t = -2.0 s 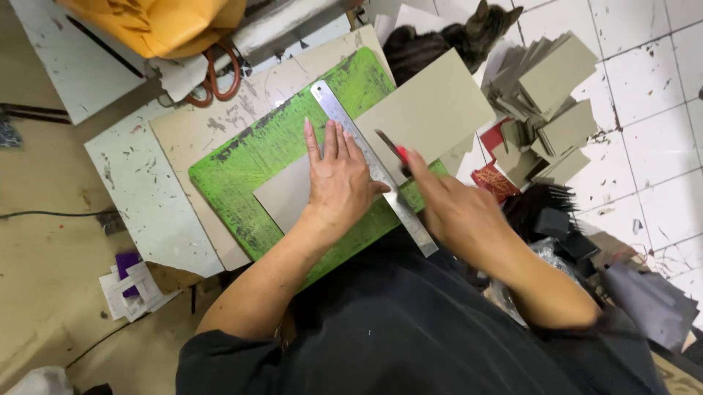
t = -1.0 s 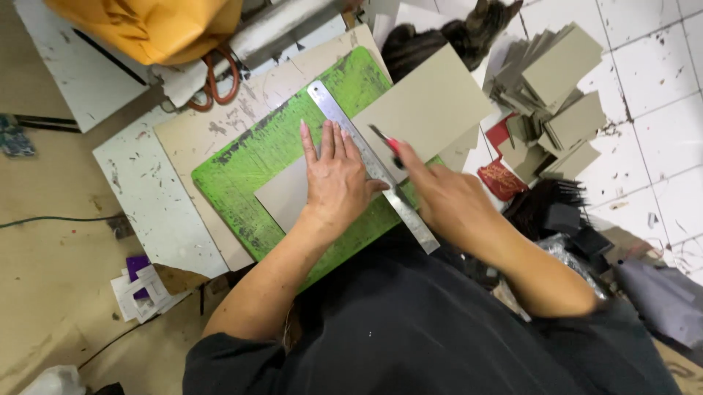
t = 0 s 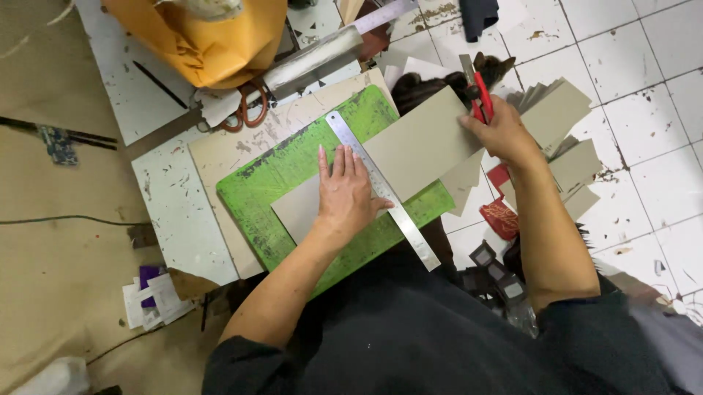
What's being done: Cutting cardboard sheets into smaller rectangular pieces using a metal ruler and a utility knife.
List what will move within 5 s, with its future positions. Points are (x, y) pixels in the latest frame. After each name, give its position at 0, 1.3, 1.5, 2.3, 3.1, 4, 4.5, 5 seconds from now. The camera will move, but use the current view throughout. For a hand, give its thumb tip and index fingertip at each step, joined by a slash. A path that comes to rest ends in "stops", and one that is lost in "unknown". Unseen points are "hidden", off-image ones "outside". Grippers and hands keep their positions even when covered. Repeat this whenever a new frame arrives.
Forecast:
metal ruler: (383, 190) (387, 139) (373, 121) (386, 142) stops
red utility knife: (481, 93) (413, 181) (393, 162) stops
stack of grey cardboard pieces: (423, 143) (268, 204) (258, 210) (228, 226) (312, 201) (325, 229) (320, 231) (311, 221)
small grey cardboard rectangle: (304, 206) (304, 206) (304, 206) (302, 227) (282, 241) (304, 257) (263, 279) (286, 249)
left hand: (392, 209)/(356, 157) (217, 226)/(218, 224) (206, 233)/(209, 233) (179, 270)/(179, 266) (250, 250)/(251, 235) (302, 258)/(297, 240) (268, 272)/(225, 263) (272, 258)/(230, 241)
right hand: (466, 120)/(478, 118) (405, 201)/(418, 184) (394, 179)/(404, 159) (355, 210)/(368, 161) (351, 188)/(352, 159) (350, 226)/(343, 191) (352, 224)/(349, 189) (356, 210)/(350, 183)

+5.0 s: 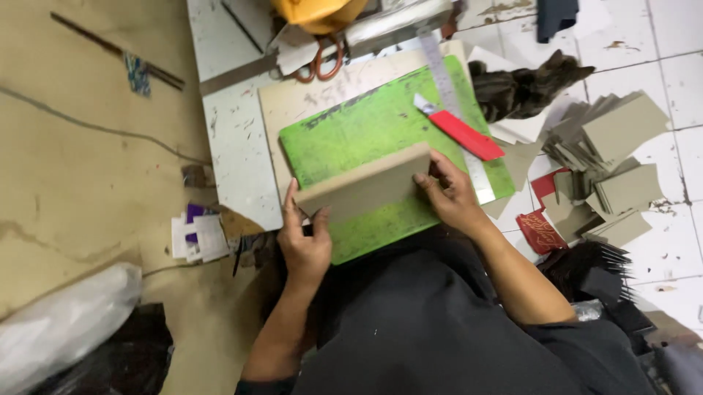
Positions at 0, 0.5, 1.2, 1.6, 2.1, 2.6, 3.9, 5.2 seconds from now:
stack of grey cardboard pieces: (365, 183) (383, 178) (397, 176) (396, 173) (402, 190) (596, 229) (643, 221) hidden
small grey cardboard rectangle: (365, 187) (385, 177) (398, 171) (397, 169) (382, 170) (396, 158) (339, 195) (408, 178)
bunch of long grey cardboard strips: hidden hidden hidden hidden hidden (533, 160) (460, 162) (625, 190)
left hand: (327, 207)/(292, 182) (357, 202)/(326, 177) (403, 223)/(363, 159) (402, 223)/(363, 161) (386, 215)/(357, 159) (408, 207)/(396, 152) (344, 178)/(345, 170) (408, 197)/(378, 148)
right hand: (419, 175)/(418, 146) (410, 197)/(414, 182) (414, 188)/(416, 167) (415, 187)/(414, 161) (405, 201)/(415, 169) (632, 254)/(652, 246) (485, 195)/(489, 208) (678, 239)/(691, 236)

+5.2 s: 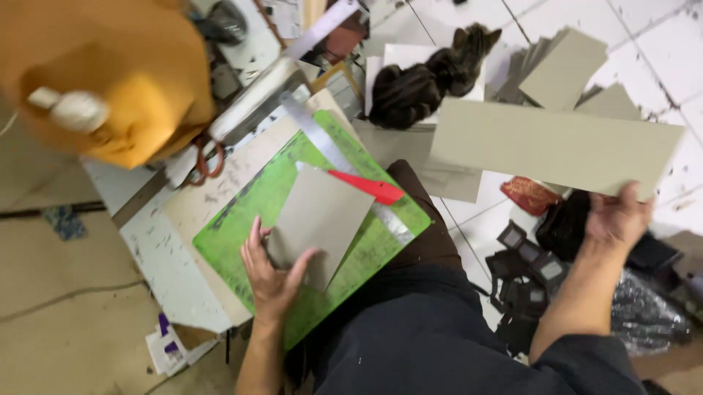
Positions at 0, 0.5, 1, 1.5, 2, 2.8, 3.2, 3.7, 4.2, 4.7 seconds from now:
metal ruler: (346, 167) (346, 167) (346, 167) (346, 167) (345, 164) (414, 181) (409, 187) (444, 198) (473, 200) (487, 183)
red utility knife: (360, 184) (360, 184) (360, 184) (360, 184) (347, 178) (436, 188) (432, 195) (460, 200) (499, 190) (511, 186)
small grey cardboard rectangle: (321, 225) (301, 297) (285, 304) (266, 316) (252, 335) (267, 317) (276, 310) (291, 314) (295, 316) (305, 308)
bunch of long grey cardboard strips: (555, 148) (505, 92) (356, 229) (346, 252) (313, 279) (320, 268) (318, 269) (358, 248) (373, 243) (379, 240)
left hand: (315, 253)/(260, 223) (273, 316)/(270, 310) (256, 315)/(156, 323) (237, 333)/(216, 339) (213, 362)/(194, 375) (224, 347)/(204, 353) (236, 341)/(191, 346) (256, 337)/(206, 343) (266, 335)/(219, 339) (263, 333)/(231, 331)
right hand: (627, 180)/(644, 170) (595, 156)/(632, 145) (443, 211)/(453, 187) (436, 202)/(433, 191) (340, 209)/(345, 142) (429, 213)/(423, 200) (424, 218)/(424, 216) (429, 210)/(437, 192) (472, 188)/(472, 167) (475, 181)/(492, 184)

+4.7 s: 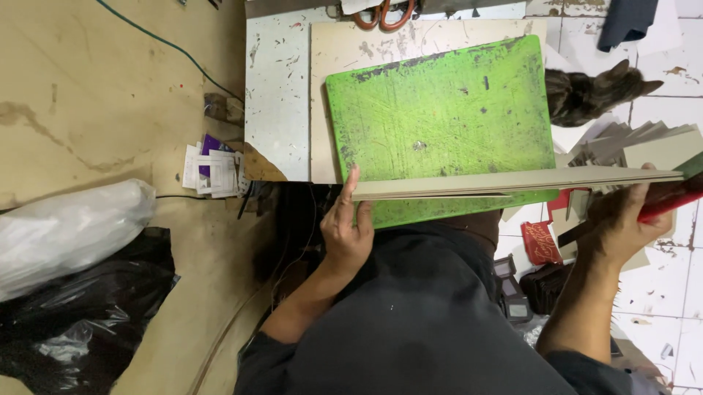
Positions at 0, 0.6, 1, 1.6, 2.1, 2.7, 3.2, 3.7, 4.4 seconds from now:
metal ruler: (654, 189) (691, 131) (592, 63) (485, 81) (483, 89) stops
red utility knife: (670, 203) (691, 158) (604, 64) (488, 100) (477, 100) (491, 105) (491, 105) (491, 105) (485, 99)
small grey cardboard rectangle: (434, 196) (416, 177) (396, 151) (388, 153) (388, 148) (388, 147) (388, 149) (387, 145) (386, 138)
bunch of long grey cardboard strips: (516, 182) (496, 167) (451, 133) (445, 131) (447, 128) (450, 128) stops
left hand: (364, 198)/(351, 176) (354, 180)/(352, 174) (343, 150)/(327, 163) (339, 148)/(331, 155) (337, 156)/(320, 144) (333, 175)/(326, 151) (335, 178)/(328, 153) (348, 176)/(325, 144) (441, 182)/(432, 103)
right hand: (643, 182)/(645, 194) (628, 154)/(637, 170) (569, 91)/(578, 95) (495, 120)/(509, 97) (473, 144)/(488, 111) (440, 181)/(445, 155) (440, 177)/(442, 156) (447, 173)/(450, 153) (483, 116)/(507, 102)

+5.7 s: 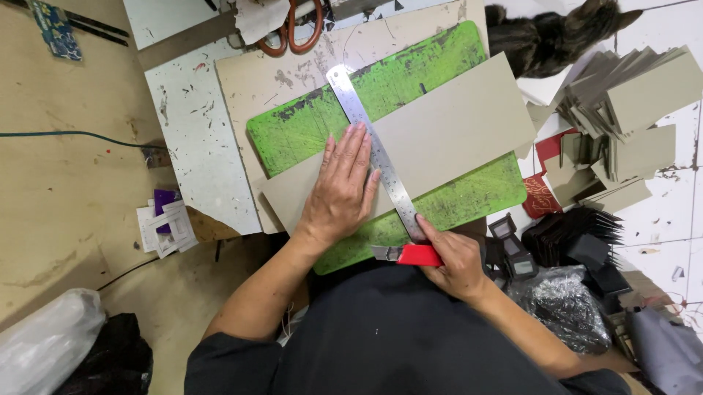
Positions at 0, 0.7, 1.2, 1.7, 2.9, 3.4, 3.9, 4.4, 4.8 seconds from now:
red utility knife: (415, 255) (415, 254) (417, 253) (455, 235) (410, 186) (418, 168) (390, 146) (443, 213) (391, 142)
left hand: (380, 173)/(372, 137) (379, 171)/(372, 136) (382, 173)/(372, 135) (405, 196)/(371, 142) (404, 204)/(371, 141) (409, 207)/(371, 140) (400, 205)/(371, 143) (405, 207)/(369, 143) (397, 206)/(369, 146)
right hand: (414, 256)/(418, 222) (412, 256)/(415, 221) (411, 253)/(414, 219) (447, 237)/(447, 210) (428, 235)/(412, 185) (447, 224)/(431, 170) (410, 202)/(396, 152) (474, 273)/(447, 214) (412, 190)/(394, 142)

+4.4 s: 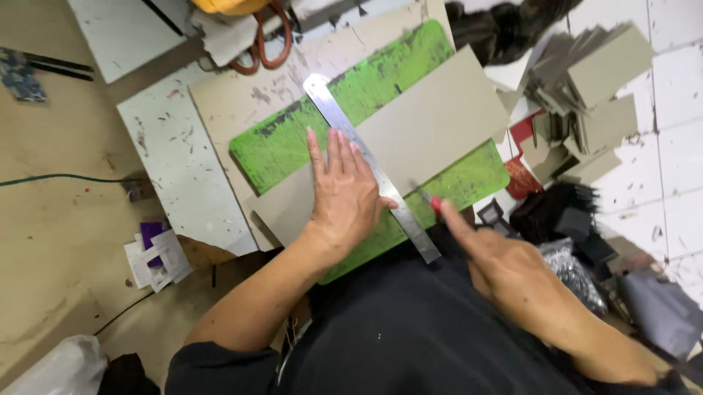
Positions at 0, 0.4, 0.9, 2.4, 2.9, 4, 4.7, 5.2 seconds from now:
metal ruler: (372, 169) (373, 168) (370, 167) (373, 171) (370, 168) (385, 182) (374, 172) (372, 171)
red utility knife: (435, 204) (375, 142) (428, 228) (381, 152) (411, 202) (397, 136) (390, 150) (375, 150)
right hand: (473, 257)/(439, 204) (402, 186)/(378, 143) (458, 274)/(433, 228) (404, 203)/(386, 157) (437, 254)/(416, 205) (423, 176)/(406, 129) (417, 194)/(397, 148) (393, 197)/(379, 148)

